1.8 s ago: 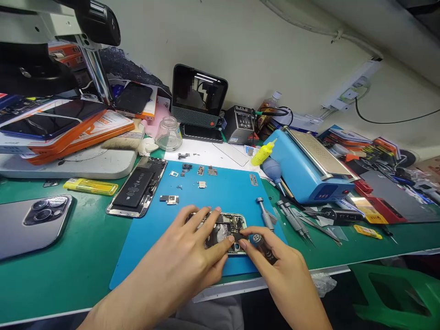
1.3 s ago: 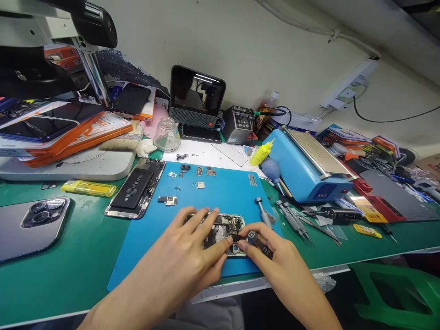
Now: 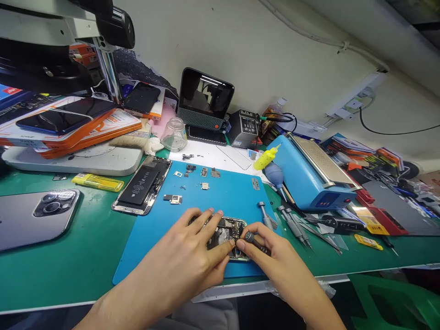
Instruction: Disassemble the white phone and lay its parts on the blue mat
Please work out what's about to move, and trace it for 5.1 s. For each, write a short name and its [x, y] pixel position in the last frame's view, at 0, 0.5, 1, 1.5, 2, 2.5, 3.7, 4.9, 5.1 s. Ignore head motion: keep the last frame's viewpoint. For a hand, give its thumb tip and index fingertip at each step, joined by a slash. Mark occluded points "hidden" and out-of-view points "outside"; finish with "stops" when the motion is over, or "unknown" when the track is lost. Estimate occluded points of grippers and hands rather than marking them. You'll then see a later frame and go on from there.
black precision screwdriver: [258, 244] [262, 249] [260, 256] [264, 256] [259, 198] [250, 188] [251, 189] [295, 215] [285, 221]
small black bracket: [240, 242] [239, 243] [240, 243] [240, 244] [244, 192] [234, 187] stops
left hand: [225, 248]/[232, 241] [227, 254]/[236, 240] [224, 250]/[232, 240] [224, 250]/[231, 240] [221, 235]/[227, 237] [225, 187]/[218, 190] [224, 174]/[229, 180] [203, 246]/[224, 226] [193, 246]/[228, 249]
right hand: [238, 237]/[241, 245] [241, 243]/[241, 245] [250, 251]/[241, 244] [248, 247]/[242, 243] [254, 196]/[247, 194] [244, 188]/[241, 188] [251, 189]/[245, 187] [291, 212]/[286, 195] [283, 216]/[277, 203]

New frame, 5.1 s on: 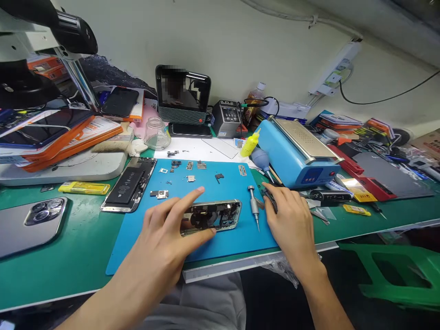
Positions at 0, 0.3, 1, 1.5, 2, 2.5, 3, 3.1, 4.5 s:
silver precision screwdriver: [254, 205] [254, 203] [268, 209] [263, 217] [275, 212] [269, 208] stops
left hand: [181, 232]/[213, 231] [193, 233]/[217, 236] [197, 232]/[217, 236] [187, 234]/[215, 237] [191, 233]/[215, 237] stops
right hand: [268, 195]/[263, 184] [254, 197]/[254, 198] [259, 212]/[275, 194] [251, 216]/[267, 204] [271, 213]/[276, 204] [267, 206]/[267, 201] [286, 195]/[283, 199] [283, 195]/[281, 197] [278, 200]/[273, 191]

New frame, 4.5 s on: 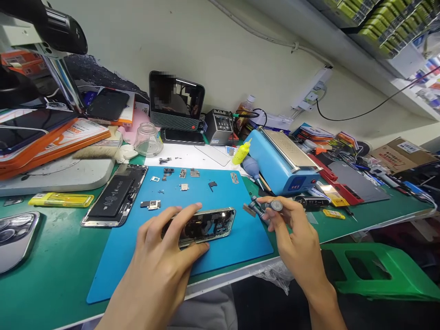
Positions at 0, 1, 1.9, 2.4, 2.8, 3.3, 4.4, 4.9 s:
gray precision screwdriver: [270, 208] [276, 195] [288, 193] [280, 201] [275, 206] [276, 209] [263, 205] [260, 210]
right hand: [269, 208]/[264, 200] [267, 195]/[266, 192] [281, 195]/[276, 188] [273, 205]/[267, 200] [270, 200]/[268, 204] [267, 204]/[265, 203] [255, 202]/[258, 202] [259, 208]/[258, 206]

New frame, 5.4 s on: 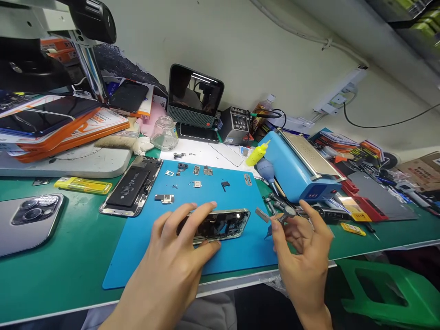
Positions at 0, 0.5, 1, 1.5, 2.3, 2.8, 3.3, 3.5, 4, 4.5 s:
gray precision screwdriver: [283, 220] [257, 223] [255, 222] [248, 220] [253, 225] [253, 240] [268, 236] [263, 227] [258, 225] [257, 223]
left hand: [198, 245]/[219, 245] [202, 245]/[223, 238] [204, 245]/[223, 239] [206, 245]/[223, 238] [218, 246]/[222, 239] [220, 246]/[221, 239] [218, 244]/[221, 240] [215, 244]/[221, 238] [215, 245]/[221, 239] [219, 249]/[221, 246]
right hand: [271, 222]/[298, 201] [250, 226]/[270, 207] [249, 225]/[265, 206] [245, 226]/[254, 206] [241, 229]/[262, 211] [249, 244]/[286, 216] [264, 236]/[296, 217] [250, 227]/[285, 214] [246, 225]/[272, 210] [236, 223]/[264, 209]

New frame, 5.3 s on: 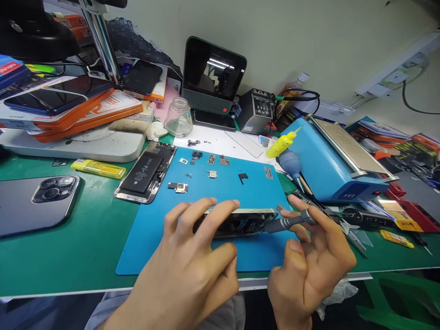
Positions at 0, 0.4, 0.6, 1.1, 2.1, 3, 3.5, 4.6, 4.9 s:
opened white phone chassis: [236, 223] [235, 222] [236, 222] [235, 223] [235, 223] [236, 224] [234, 224] [227, 216] [227, 217]
gray precision screwdriver: [286, 222] [292, 221] [304, 227] [280, 246] [295, 229] [291, 224] [295, 230] [315, 235] [316, 235]
left hand: [230, 248]/[234, 254] [233, 249]/[235, 251] [232, 244]/[238, 249] [239, 249]/[238, 247] [235, 247]/[234, 252] [234, 246]/[234, 251] [238, 247]/[241, 245] [226, 211]/[228, 224] [234, 183]/[230, 186]
right hand: [285, 227]/[298, 200] [269, 222]/[314, 207] [288, 225]/[339, 213] [271, 247]/[323, 223] [281, 227]/[327, 211] [279, 229]/[305, 205] [274, 227]/[317, 212] [320, 235]/[346, 214] [315, 236]/[343, 215]

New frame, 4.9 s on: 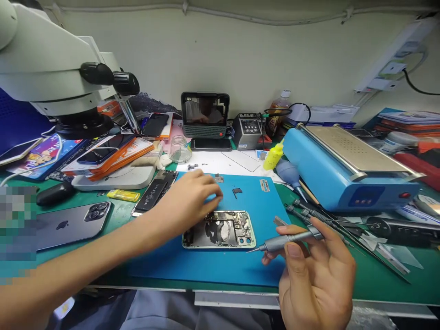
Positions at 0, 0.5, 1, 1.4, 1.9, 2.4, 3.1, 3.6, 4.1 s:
opened white phone chassis: [219, 229] [219, 229] [219, 229] [219, 229] [219, 229] [218, 230] [213, 243] stops
gray precision screwdriver: [289, 240] [292, 244] [291, 244] [291, 243] [291, 241] [293, 243] [290, 235] [281, 232] [194, 204]
left hand: [220, 197]/[219, 201] [218, 187]/[219, 191] [215, 183]/[220, 185] [223, 187]/[220, 190] [215, 178]/[215, 181] [203, 252]/[207, 220] [192, 259]/[195, 222] [181, 263]/[182, 219] [186, 253]/[181, 220]
right hand: [288, 241]/[312, 218] [294, 245]/[313, 223] [296, 242]/[314, 222] [296, 241]/[315, 221] [295, 240]/[317, 220] [299, 237]/[316, 216] [294, 231]/[324, 211] [280, 225]/[308, 205] [190, 214]/[199, 183]

